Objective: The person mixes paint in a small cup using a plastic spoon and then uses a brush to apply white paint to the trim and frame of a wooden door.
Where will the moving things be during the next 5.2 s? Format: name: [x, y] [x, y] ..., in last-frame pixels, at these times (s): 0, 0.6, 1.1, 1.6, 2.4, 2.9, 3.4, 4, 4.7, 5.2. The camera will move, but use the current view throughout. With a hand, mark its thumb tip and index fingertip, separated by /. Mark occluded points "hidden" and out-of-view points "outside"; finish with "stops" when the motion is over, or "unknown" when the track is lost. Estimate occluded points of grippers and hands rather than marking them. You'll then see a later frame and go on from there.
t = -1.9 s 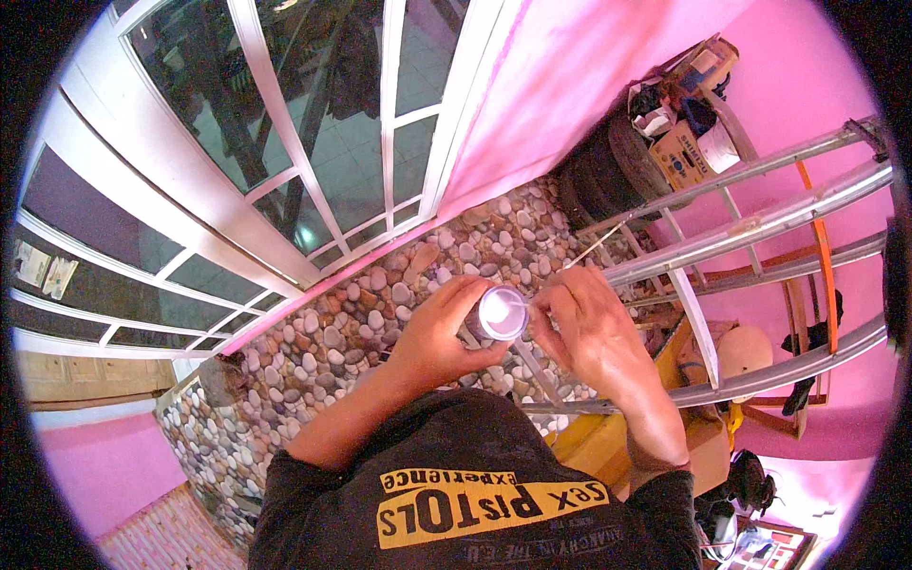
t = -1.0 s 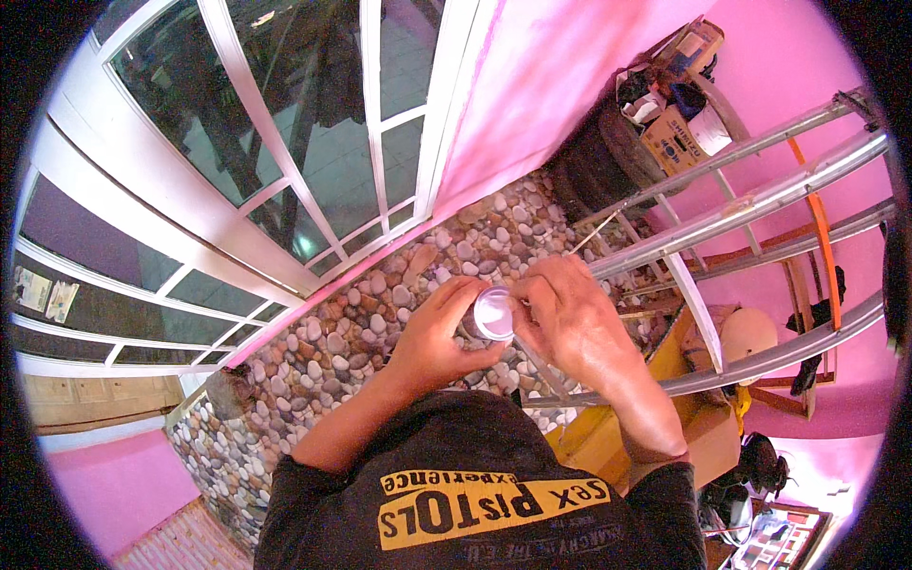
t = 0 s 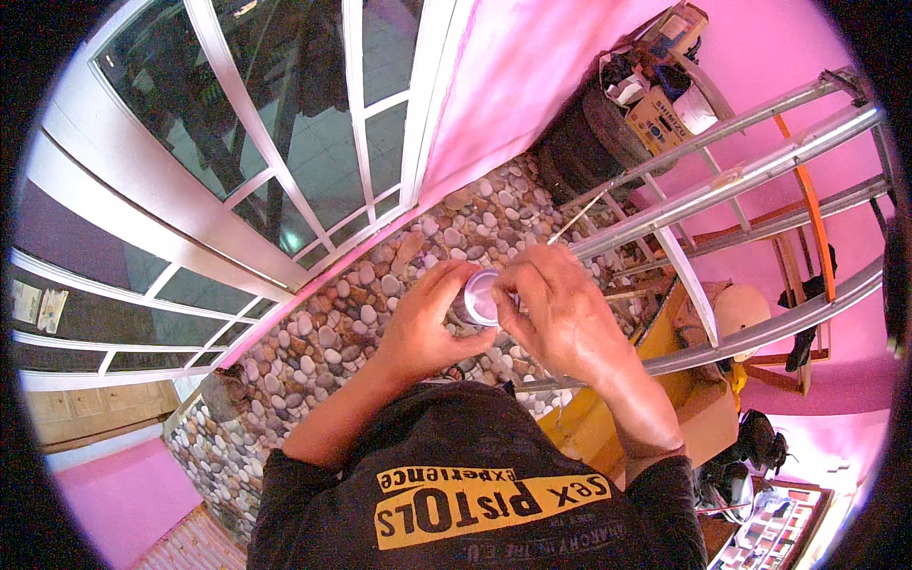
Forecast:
small open can of white paint: [480, 299] [480, 301] [480, 302] [482, 301] [481, 295] [483, 291] [482, 290] [489, 291] [499, 295] [499, 296]
small white plastic spoon: [487, 295] [493, 291] [488, 292] [483, 305] [492, 277] [493, 272] [493, 265] [498, 277] [517, 282] [529, 275]
right hand: [506, 303]/[512, 284] [510, 301]/[515, 283] [504, 301]/[510, 284] [503, 313]/[506, 297] [517, 290]/[521, 275] [510, 284]/[513, 267] [508, 284]/[513, 264] [514, 292]/[527, 276] [547, 293]/[559, 276] [557, 291]/[570, 269]

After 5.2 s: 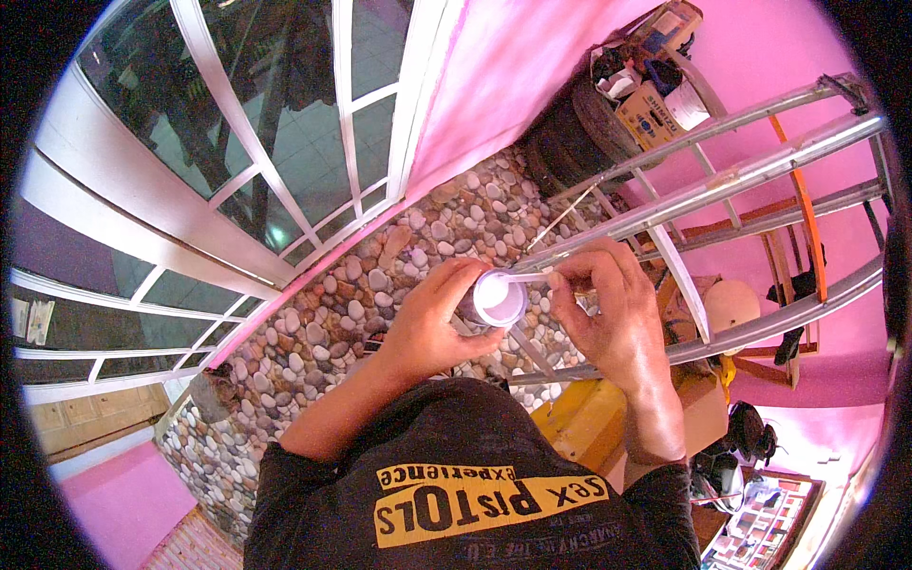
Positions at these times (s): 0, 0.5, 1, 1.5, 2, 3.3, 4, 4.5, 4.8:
small open can of white paint: [494, 298] [494, 298] [497, 300] [500, 302] [489, 296] [374, 374] [305, 444] [262, 465] [251, 485]
small white plastic spoon: [527, 278] [529, 301] [523, 328] [515, 310] [502, 284] [389, 387] [298, 434] [248, 481] [241, 513]
left hand: [497, 328]/[489, 267] [496, 330]/[488, 269] [499, 331]/[491, 271] [501, 332]/[494, 272] [495, 327]/[480, 265] [400, 389]/[350, 357] [338, 443]/[281, 432] [283, 461]/[240, 462] [273, 479]/[231, 487]
right hand: [555, 294]/[570, 272] [568, 308]/[583, 295] [544, 341]/[552, 324] [542, 319]/[550, 302] [517, 298]/[524, 280] [412, 385]/[407, 380] [301, 427]/[289, 419] [245, 466]/[232, 470] [244, 504]/[233, 508]

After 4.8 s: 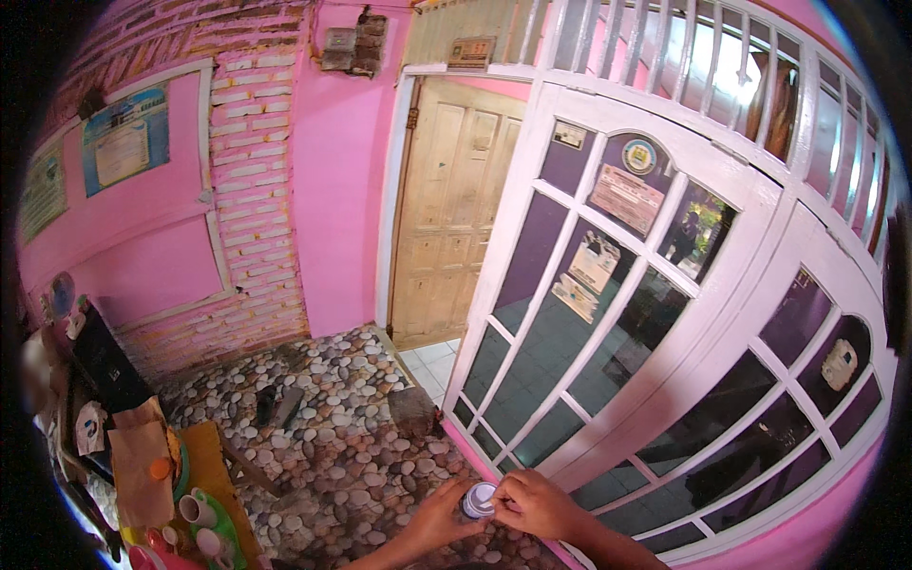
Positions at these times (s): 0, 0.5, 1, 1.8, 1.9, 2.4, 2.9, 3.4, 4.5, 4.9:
small open can of white paint: [479, 502] [437, 483] [421, 483] [452, 481] [454, 484] [452, 487] [436, 493] [429, 499] [422, 509] [422, 508]
small white plastic spoon: [489, 500] [438, 486] [426, 482] [464, 468] [459, 476] [457, 481] [442, 488] [440, 497] [433, 505] [428, 513]
left hand: [487, 523]/[476, 482] [450, 506]/[432, 470] [436, 502]/[415, 468] [469, 495]/[439, 470] [470, 497]/[439, 472] [471, 500]/[429, 475] [454, 506]/[413, 485] [451, 512]/[405, 490] [444, 522]/[400, 501] [444, 520]/[401, 499]
right hand: [497, 506]/[501, 498] [449, 494]/[451, 481] [433, 486]/[436, 475] [472, 472]/[474, 460] [466, 474]/[468, 462] [457, 475]/[461, 465] [445, 481]/[444, 471] [448, 489]/[446, 481] [443, 500]/[439, 490] [438, 508]/[435, 496]

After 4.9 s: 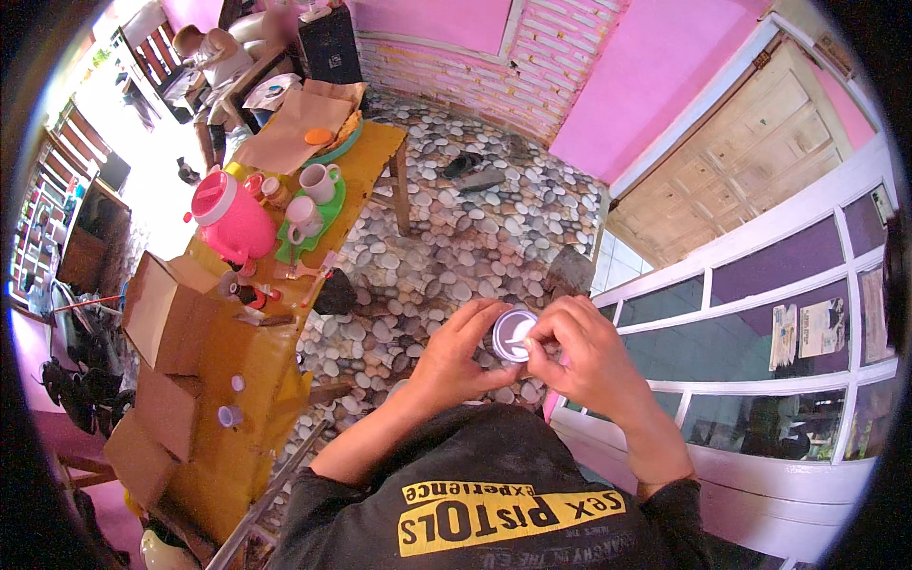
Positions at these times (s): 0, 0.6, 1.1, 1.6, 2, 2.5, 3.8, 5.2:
small white plastic spoon: [519, 343] [544, 321] [549, 310] [560, 320] [527, 345] [548, 349] [575, 338] [542, 337]
right hand: [532, 349]/[545, 335] [570, 322]/[584, 315] [570, 315]/[585, 306] [589, 327]/[605, 315] [541, 356]/[550, 346] [575, 363]/[586, 349] [603, 347]/[616, 341] [557, 342]/[567, 333]

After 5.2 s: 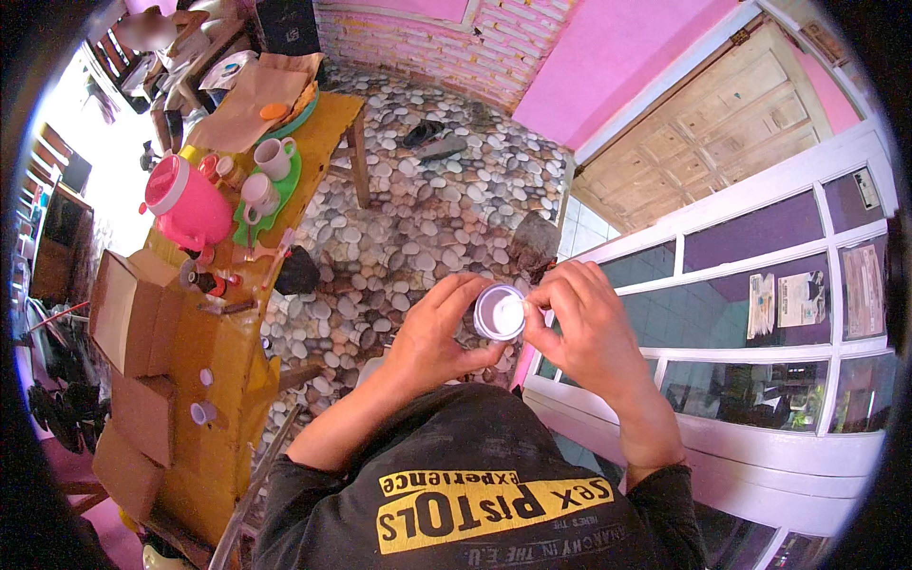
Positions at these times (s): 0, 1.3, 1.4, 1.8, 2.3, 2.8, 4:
small white plastic spoon: [514, 308] [501, 305] [514, 301] [513, 312] [531, 308] [525, 332] [548, 337]
right hand: [530, 313]/[541, 303] [516, 315]/[531, 305] [528, 312]/[543, 301] [529, 320]/[544, 310] [560, 310]/[574, 307] [551, 349]/[565, 336] [572, 350]/[586, 338]

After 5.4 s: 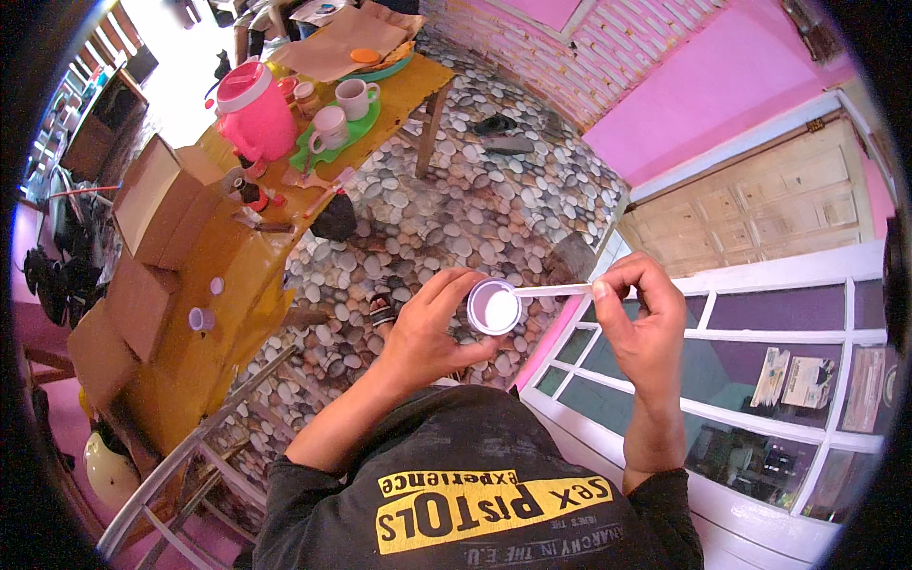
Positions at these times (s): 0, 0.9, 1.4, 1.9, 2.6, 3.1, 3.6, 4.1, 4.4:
small open can of white paint: [493, 308] [338, 245] [241, 306] [236, 368] [239, 357] [237, 345] [236, 313] [245, 297] [249, 292]
small white plastic spoon: [553, 291] [344, 161] [195, 264] [194, 314] [203, 316] [192, 314] stops
left hand: [490, 336]/[482, 279] [348, 279]/[320, 221] [264, 320]/[218, 295] [255, 361]/[213, 365] [257, 348]/[219, 350] [256, 335]/[219, 335] [256, 308]/[220, 304] [266, 298]/[228, 282] [271, 297]/[232, 276]
right hand: [593, 287]/[605, 286] [390, 134]/[398, 141] [211, 239]/[220, 237] [199, 303]/[202, 297] [210, 309]/[202, 303] [239, 285]/[234, 278] [338, 227]/[339, 221] [337, 213]/[326, 208] [334, 210]/[323, 205]

